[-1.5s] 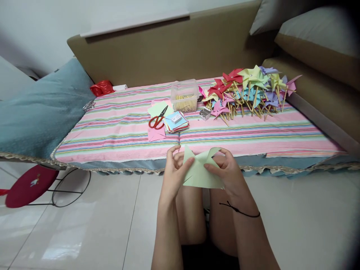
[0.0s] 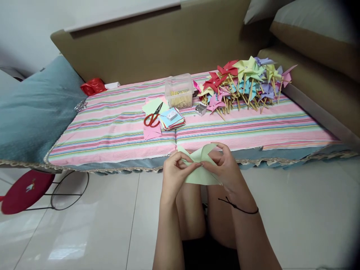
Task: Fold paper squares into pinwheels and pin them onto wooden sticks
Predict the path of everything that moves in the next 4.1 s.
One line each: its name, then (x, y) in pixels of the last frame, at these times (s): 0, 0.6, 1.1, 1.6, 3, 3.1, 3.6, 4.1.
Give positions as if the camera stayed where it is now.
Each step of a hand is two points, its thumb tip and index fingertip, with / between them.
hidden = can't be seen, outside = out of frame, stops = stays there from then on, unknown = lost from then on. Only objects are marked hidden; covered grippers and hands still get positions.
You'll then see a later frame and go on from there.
light green paper pinwheel: (201, 164) (200, 164) (199, 163) (200, 165) (189, 152) stops
left hand: (201, 163)/(191, 165) (199, 160)/(189, 164) (199, 161)/(189, 164) (201, 163)/(184, 150) (189, 150)/(173, 155) stops
right hand: (202, 160)/(210, 143) (201, 162)/(210, 145) (201, 161)/(211, 144) (201, 162)/(211, 144) (197, 154)/(196, 153) (197, 155)/(198, 153) stops

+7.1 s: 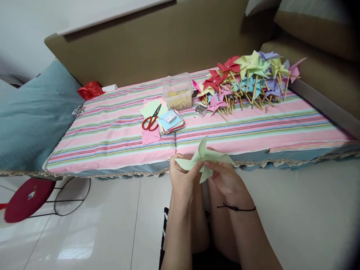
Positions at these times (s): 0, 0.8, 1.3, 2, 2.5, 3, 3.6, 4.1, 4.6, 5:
light green paper pinwheel: (203, 160) (207, 162) (202, 173) (198, 173) (196, 177) (197, 177) (198, 174) (199, 170) (188, 159) (178, 151)
left hand: (204, 161)/(184, 159) (205, 164)/(184, 155) (202, 176)/(184, 156) (198, 173)/(177, 156) (197, 176)/(177, 161) (198, 177)/(177, 162) (198, 175)/(178, 161) (199, 169)/(181, 157) (188, 155)/(174, 151) (178, 147)/(166, 149)

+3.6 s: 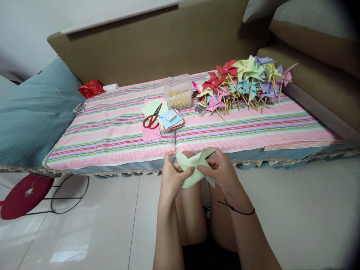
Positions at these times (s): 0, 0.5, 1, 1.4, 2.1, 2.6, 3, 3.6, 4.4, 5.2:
light green paper pinwheel: (196, 167) (197, 164) (187, 155) (178, 148) (180, 149) (188, 159) (192, 164) (190, 160) (189, 159) (192, 162)
left hand: (197, 168)/(178, 156) (198, 163)/(180, 153) (188, 151)/(173, 148) (177, 143)/(166, 145) (178, 147)/(163, 146) (191, 161)/(167, 153) (195, 166)/(169, 157) (195, 162)/(171, 154) (193, 162)/(169, 154) (195, 165)/(173, 154)

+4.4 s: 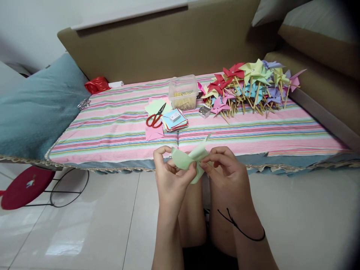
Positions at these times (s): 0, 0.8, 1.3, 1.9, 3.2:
light green paper pinwheel: (193, 160) (196, 162) (200, 166) (200, 168) (199, 165)
left hand: (198, 163)/(173, 153) (199, 166)/(178, 153) (201, 168)/(180, 151) (200, 170)/(180, 156) (205, 169)/(185, 149)
right hand: (203, 163)/(201, 163) (202, 166)/(202, 165) (205, 168)/(204, 165) (205, 167)/(204, 167) (202, 164)/(214, 144)

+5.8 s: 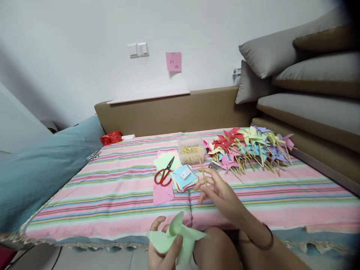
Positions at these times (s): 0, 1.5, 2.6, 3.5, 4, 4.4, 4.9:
light green paper pinwheel: (178, 238) outside outside outside outside outside outside
wooden stick: (202, 171) outside outside outside outside outside outside
left hand: (179, 232)/(163, 219) outside/(220, 248) outside/(213, 244) outside outside outside outside
right hand: (200, 183)/(197, 171) outside outside outside outside outside outside

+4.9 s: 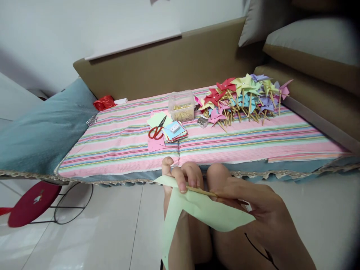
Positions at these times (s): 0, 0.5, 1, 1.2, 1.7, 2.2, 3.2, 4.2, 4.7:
light green paper pinwheel: (187, 201) (187, 200) (189, 161) (191, 159) (187, 157) (192, 164) (194, 159) (200, 149) (200, 145)
wooden stick: (206, 193) (206, 191) (203, 175) (204, 173) (208, 171) (215, 174) (216, 166) (210, 166) (205, 163)
metal thumbtack: hidden hidden hidden (191, 158) hidden hidden hidden (200, 149) (200, 144)
left hand: (175, 180)/(173, 165) (174, 181)/(173, 164) (191, 160)/(169, 154) (185, 160)/(164, 155) (195, 160)/(190, 154) (197, 166)/(194, 166) (197, 169)/(193, 169) (185, 162)/(181, 158) (207, 163)/(207, 161)
right hand: (217, 198)/(213, 201) (219, 197)/(214, 198) (206, 181)/(202, 185) (206, 176)/(204, 183) (208, 173)/(208, 183) (217, 174)/(210, 174) (222, 171)/(217, 168) (213, 169)/(209, 174) (206, 170)/(199, 177)

